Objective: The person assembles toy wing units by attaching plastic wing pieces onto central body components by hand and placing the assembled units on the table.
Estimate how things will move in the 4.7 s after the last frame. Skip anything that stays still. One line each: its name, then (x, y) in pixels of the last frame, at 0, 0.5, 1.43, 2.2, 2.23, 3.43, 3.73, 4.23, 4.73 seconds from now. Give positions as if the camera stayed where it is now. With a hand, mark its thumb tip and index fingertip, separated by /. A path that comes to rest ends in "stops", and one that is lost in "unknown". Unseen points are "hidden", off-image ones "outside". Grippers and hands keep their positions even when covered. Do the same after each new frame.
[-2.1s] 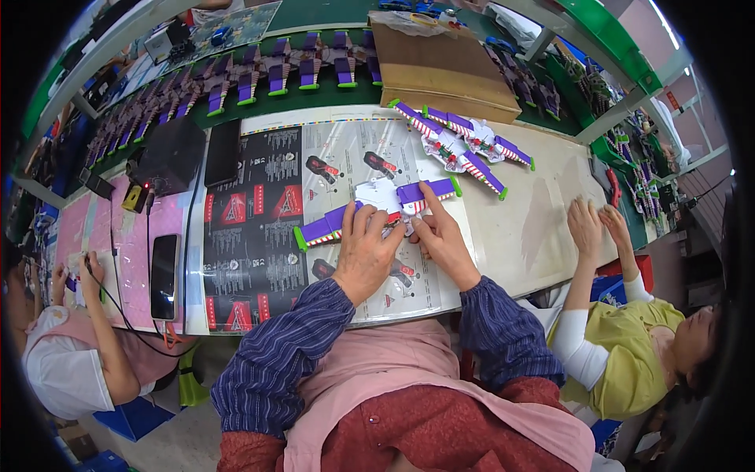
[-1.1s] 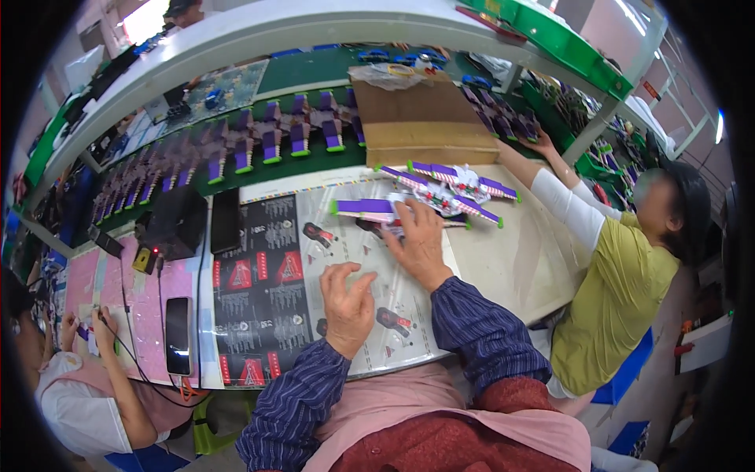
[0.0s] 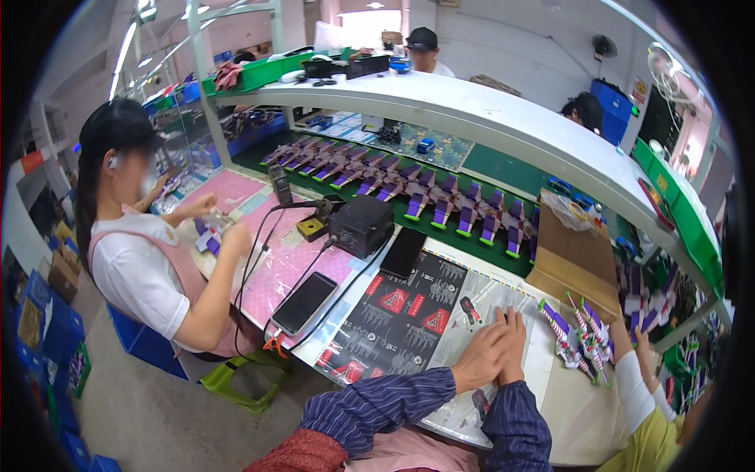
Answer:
left hand: (505, 357)/(512, 337) (514, 375)/(521, 341) (510, 375)/(519, 344) (511, 376)/(522, 346) (511, 376)/(523, 345) (496, 372)/(511, 348) stops

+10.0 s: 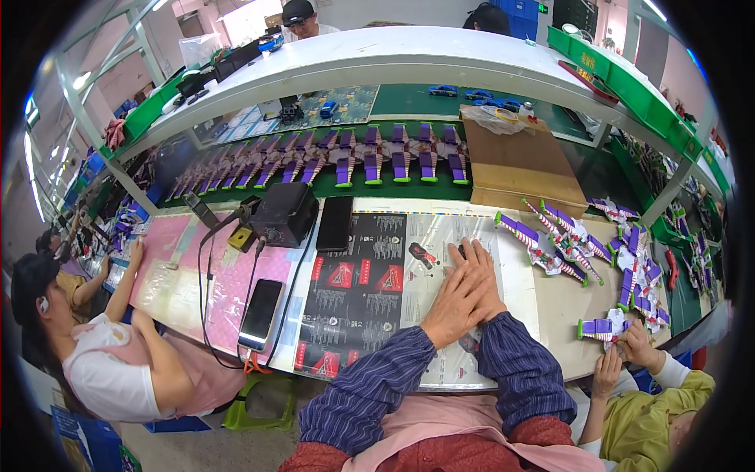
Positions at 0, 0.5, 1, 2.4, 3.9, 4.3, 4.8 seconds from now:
purple and white toy wing unit: (613, 327) (613, 327) (613, 327) (506, 280) (486, 291) (484, 293) (472, 291)
left hand: (486, 310)/(488, 277) (486, 310)/(489, 276) (483, 310)/(490, 282) (443, 316)/(446, 300) (445, 320)/(443, 318) (457, 316)/(458, 311) (458, 319)/(461, 313)
right hand: (447, 270)/(451, 246) (448, 270)/(452, 246) (447, 273)/(452, 249) (493, 318)/(493, 294) (476, 334)/(464, 317) (469, 337)/(461, 317) (470, 314)/(469, 310)

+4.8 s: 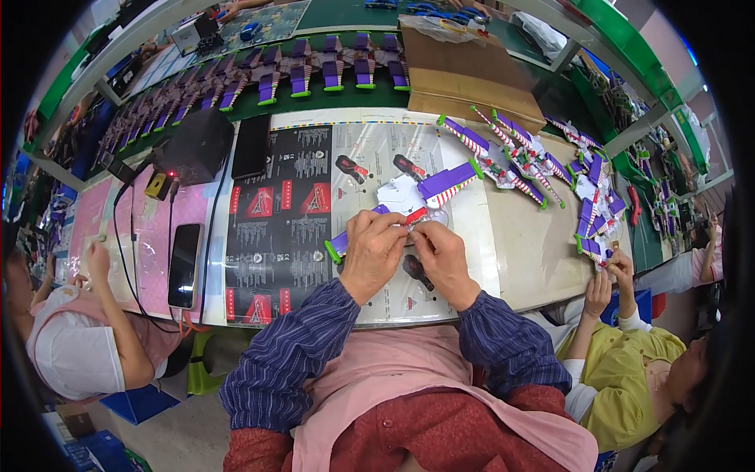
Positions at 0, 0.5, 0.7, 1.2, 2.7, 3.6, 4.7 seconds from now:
left hand: (401, 241)/(403, 234) (388, 253)/(398, 241) (389, 259)/(403, 239) (393, 258)/(403, 237) (412, 257)/(429, 236) stops
right hand: (415, 235)/(413, 230) (414, 237)/(413, 233) (417, 237)/(416, 232) (427, 258)/(417, 238) (443, 232)/(448, 227) (444, 237)/(438, 227) (449, 235)/(442, 229)

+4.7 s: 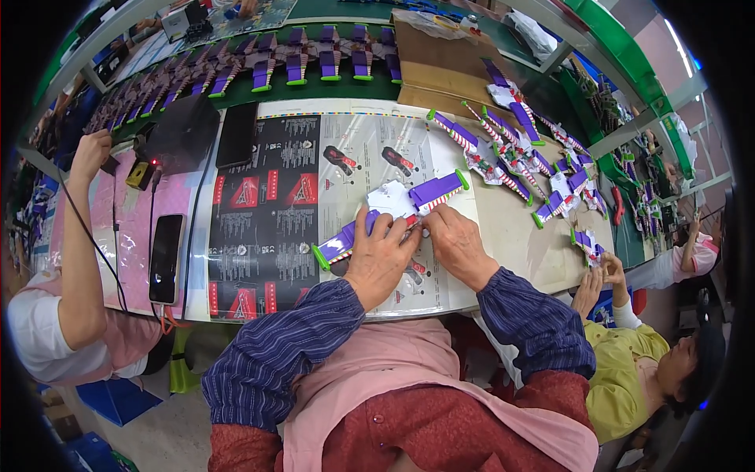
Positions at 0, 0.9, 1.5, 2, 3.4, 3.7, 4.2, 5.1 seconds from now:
purple and white toy wing unit: (395, 209) (394, 207) (402, 198) (447, 159) (491, 172) stops
purple and white toy wing unit: (508, 98) (508, 98) (508, 98) (508, 98) (377, 217) (380, 212) stops
left hand: (403, 252)/(418, 227) (396, 252)/(414, 230) (379, 234)/(398, 213) (354, 219)/(369, 192) (363, 258)/(377, 241) (368, 238)/(366, 234) (374, 250)/(375, 245) (386, 250)/(388, 241)
right hand: (435, 229)/(428, 223) (423, 230)/(421, 188) (435, 223)/(453, 190) (422, 169)/(440, 139) (426, 263)/(423, 232) (409, 244)/(406, 227) (409, 263)/(392, 246) (397, 245)/(397, 240)

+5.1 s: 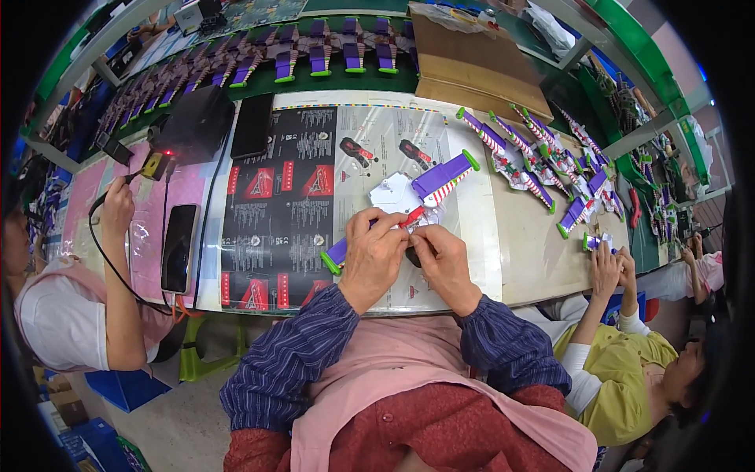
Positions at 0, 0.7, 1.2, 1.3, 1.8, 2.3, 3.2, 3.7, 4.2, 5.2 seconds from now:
left hand: (402, 244)/(404, 236) (387, 261)/(401, 240) (391, 261)/(402, 241) (391, 259)/(403, 241) (401, 252)/(404, 237) (407, 248)/(420, 226) stops
right hand: (413, 240)/(414, 235) (414, 242)/(414, 234) (425, 263)/(412, 238) (421, 262)/(412, 237) (427, 239)/(430, 231) (435, 228)/(436, 219) (432, 228)/(428, 220) (438, 228)/(430, 216) (438, 226)/(432, 217) (434, 226)/(426, 178)

